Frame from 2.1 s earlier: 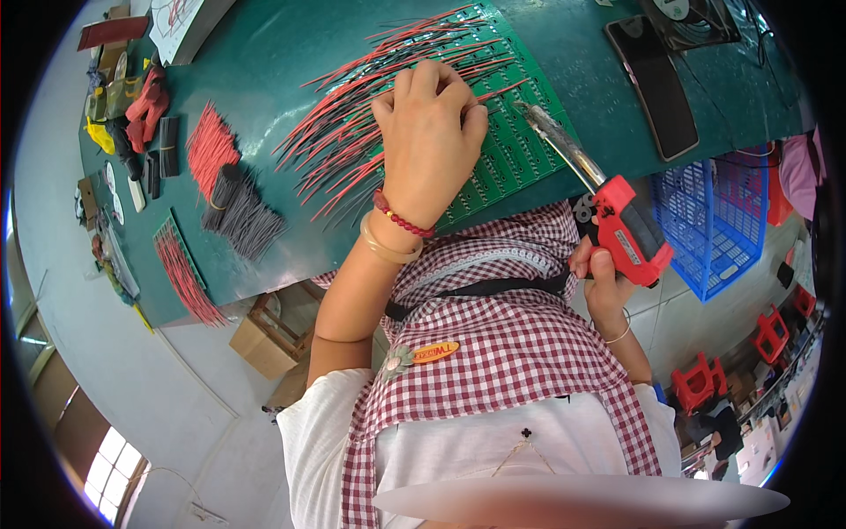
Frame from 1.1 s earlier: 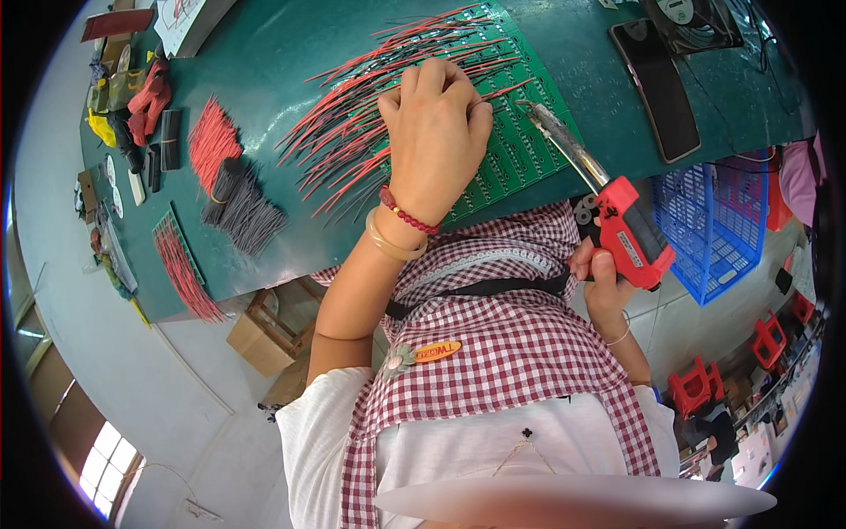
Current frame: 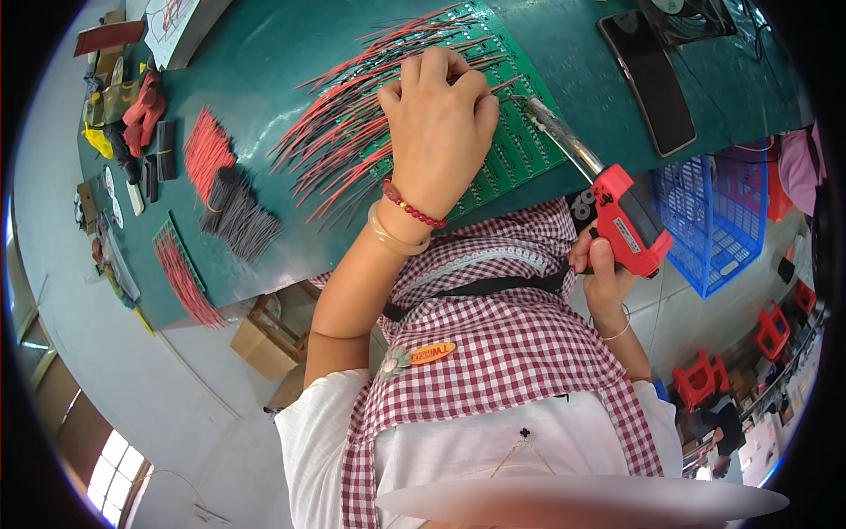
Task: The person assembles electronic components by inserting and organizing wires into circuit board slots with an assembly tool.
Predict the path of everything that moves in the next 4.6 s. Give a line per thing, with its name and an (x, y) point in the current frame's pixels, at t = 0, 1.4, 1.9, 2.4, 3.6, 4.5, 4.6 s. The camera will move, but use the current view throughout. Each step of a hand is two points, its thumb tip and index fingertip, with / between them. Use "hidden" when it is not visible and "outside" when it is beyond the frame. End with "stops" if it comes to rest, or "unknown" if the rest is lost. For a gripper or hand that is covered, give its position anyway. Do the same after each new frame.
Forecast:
red soldering gun: (615, 200) (630, 202) (622, 205) (626, 203) (627, 203) (664, 202) (669, 200)
left hand: (486, 100)/(479, 97) (499, 93)/(492, 98) (496, 97)/(488, 97) (497, 95)/(490, 97) (495, 94)/(488, 96) (402, 113)/(391, 113) (316, 142)/(308, 141)
right hand: (597, 240)/(594, 213) (611, 239)/(607, 204) (600, 241)/(596, 216) (605, 243)/(604, 210) (607, 244)/(605, 210) (640, 243)/(638, 204) (647, 240)/(645, 201)

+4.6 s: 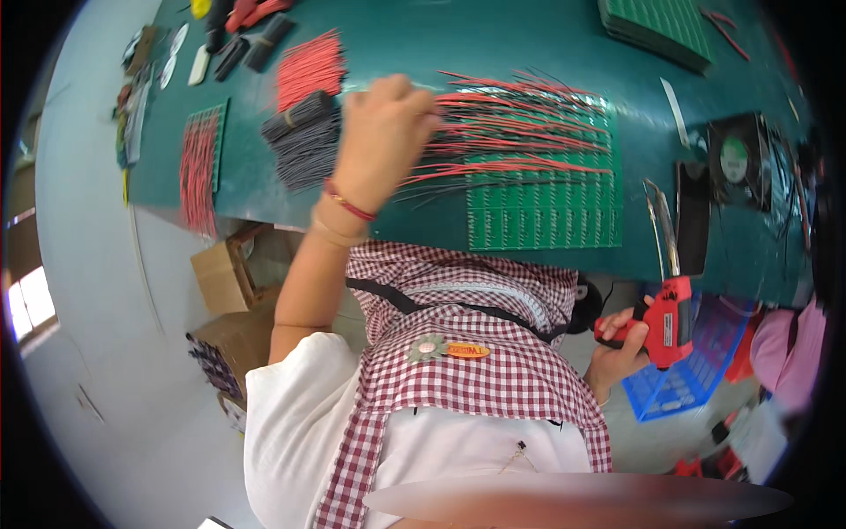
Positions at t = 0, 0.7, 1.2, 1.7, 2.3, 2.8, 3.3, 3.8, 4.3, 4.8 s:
red soldering gun: (669, 299) (702, 263) (704, 269) (686, 260) (659, 276) (584, 290) (580, 279) (565, 273) (570, 280) (591, 290)
small bunch of red wires: hidden hidden (308, 52) (375, 77) (451, 135) (454, 203) (453, 181) (454, 179) (454, 178) (440, 161)
left hand: (434, 124)/(428, 120) (313, 94)/(306, 86) (312, 52)/(311, 49) (372, 69)/(387, 62) (440, 140)/(446, 144) (458, 203)/(450, 202) (458, 180)/(451, 174) (460, 178)/(451, 173) (460, 177)/(451, 172) (447, 164)/(442, 159)
right hand: (644, 322)/(649, 295) (681, 292)/(682, 263) (683, 298)/(685, 268) (665, 291)/(666, 262) (634, 309)/(636, 278) (568, 322)/(563, 305) (557, 314)/(561, 284) (545, 309)/(549, 287) (549, 316)/(553, 287) (564, 322)/(571, 288)

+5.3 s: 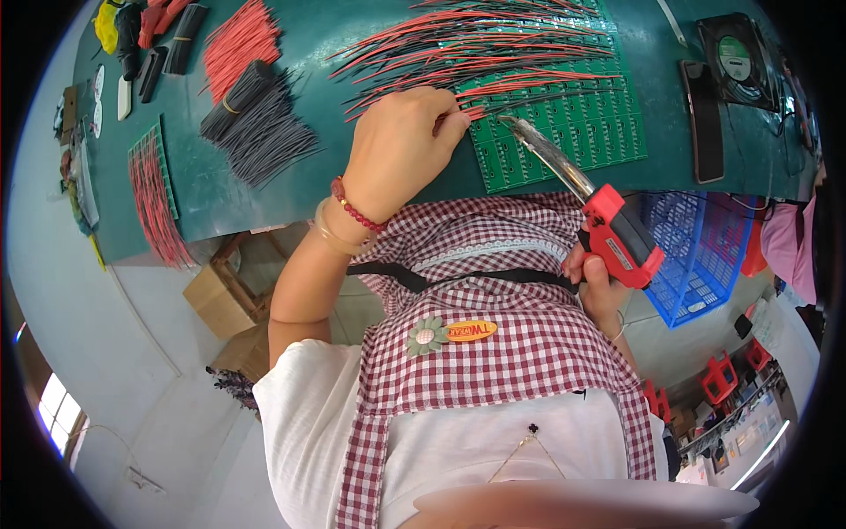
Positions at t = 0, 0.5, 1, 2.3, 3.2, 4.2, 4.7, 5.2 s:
red soldering gun: (607, 218) (601, 217) (612, 226) (612, 224) (606, 221) (625, 224) (609, 218) (614, 222)
small bunch of red wires: (452, 118) (453, 119) (453, 119) (475, 116) (476, 114) (458, 113) (472, 114) (473, 114)
left hand: (461, 116)/(447, 116) (465, 120)/(445, 119) (463, 119)/(445, 119) (489, 113)/(467, 120) (491, 111)/(470, 113) (472, 107)/(453, 110) (487, 109)/(466, 115) (486, 108)/(466, 118)

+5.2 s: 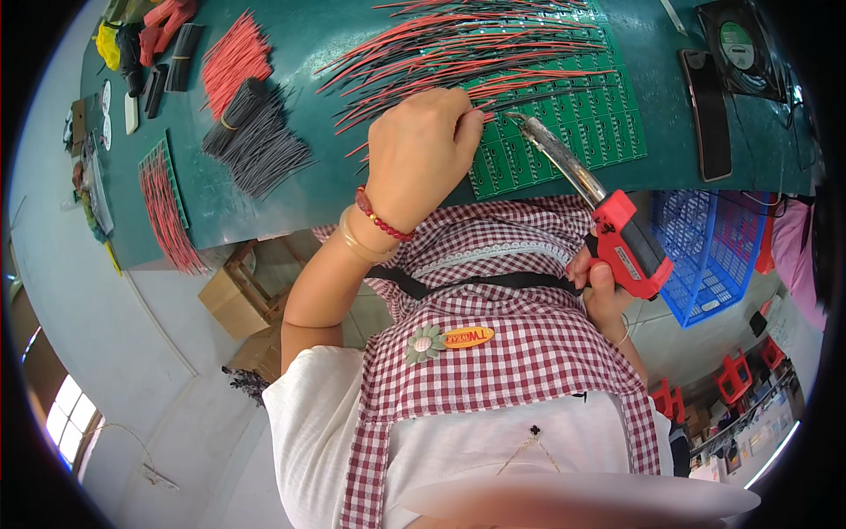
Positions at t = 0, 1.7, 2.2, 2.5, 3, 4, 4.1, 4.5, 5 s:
small bunch of red wires: (464, 120) (483, 114) (481, 114) (430, 87) (469, 122) (474, 107) stops
left hand: (476, 114)/(457, 124) (498, 110)/(484, 110) (493, 112)/(481, 110) (439, 92)/(430, 94) (475, 128)/(469, 121) (476, 116)/(464, 112) stops
right hand: (595, 267)/(591, 229) (598, 263)/(593, 230) (606, 265)/(599, 228) (606, 269)/(600, 230) (599, 269)/(595, 231) (586, 267)/(582, 236) (591, 267)/(586, 234) (599, 268)/(589, 249) (605, 272)/(601, 231)

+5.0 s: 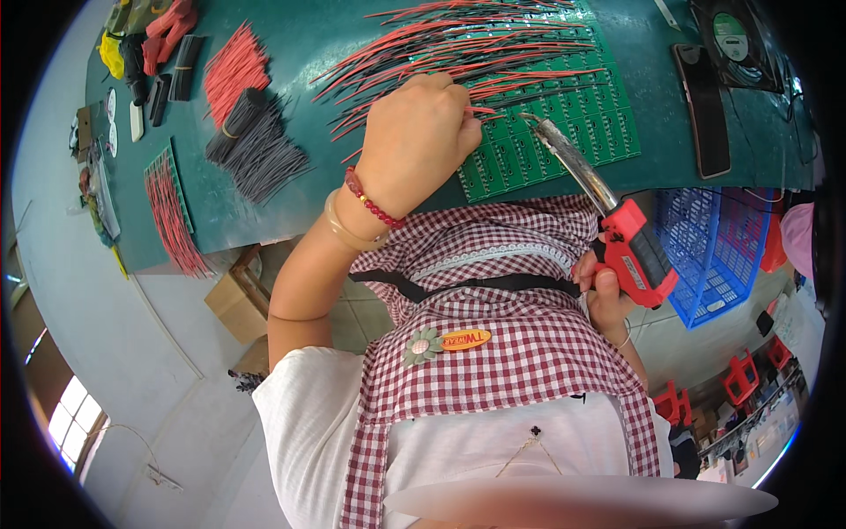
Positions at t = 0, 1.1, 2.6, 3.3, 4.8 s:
red soldering gun: (625, 233) (624, 224) (632, 224) (642, 225) (645, 226)
small bunch of red wires: (468, 111) (487, 115) (502, 110) (507, 109) (518, 102)
left hand: (467, 118)/(453, 116) (495, 111)/(489, 104) (518, 107)/(509, 99) (517, 105)/(508, 102) (537, 98)/(533, 92)
right hand: (602, 273)/(599, 232) (608, 258)/(600, 238) (613, 260)/(609, 227) (619, 264)/(616, 224) (620, 261)/(618, 225)

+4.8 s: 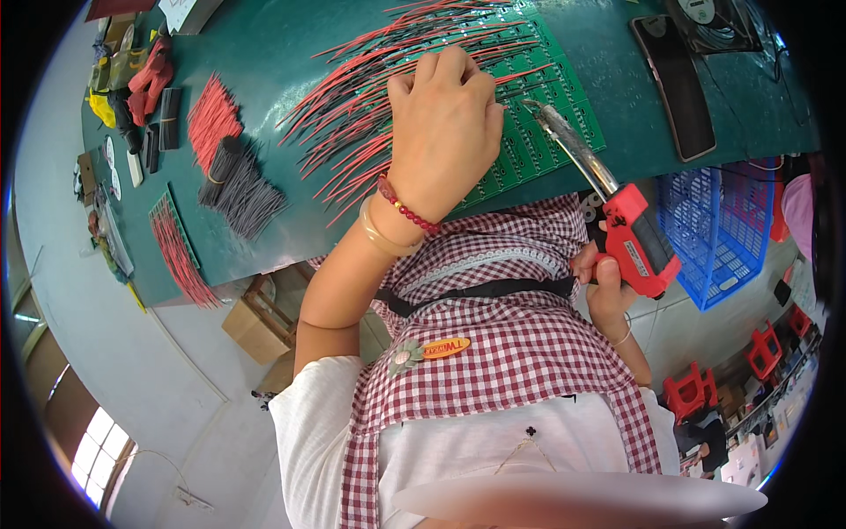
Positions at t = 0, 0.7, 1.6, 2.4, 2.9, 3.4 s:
red soldering gun: (627, 220) (632, 213) hidden (669, 208) (671, 209) (645, 210)
small bunch of red wires: (489, 107) (506, 99) (507, 91) (434, 144) (434, 144) hidden
single red wire: hidden hidden hidden (221, 77) (234, 39) (525, 98)
left hand: (491, 106)/(486, 100) (513, 98)/(503, 94) (505, 93)/(498, 86) (210, 84)/(205, 85) (233, 43)/(234, 40) (514, 93)/(509, 84)

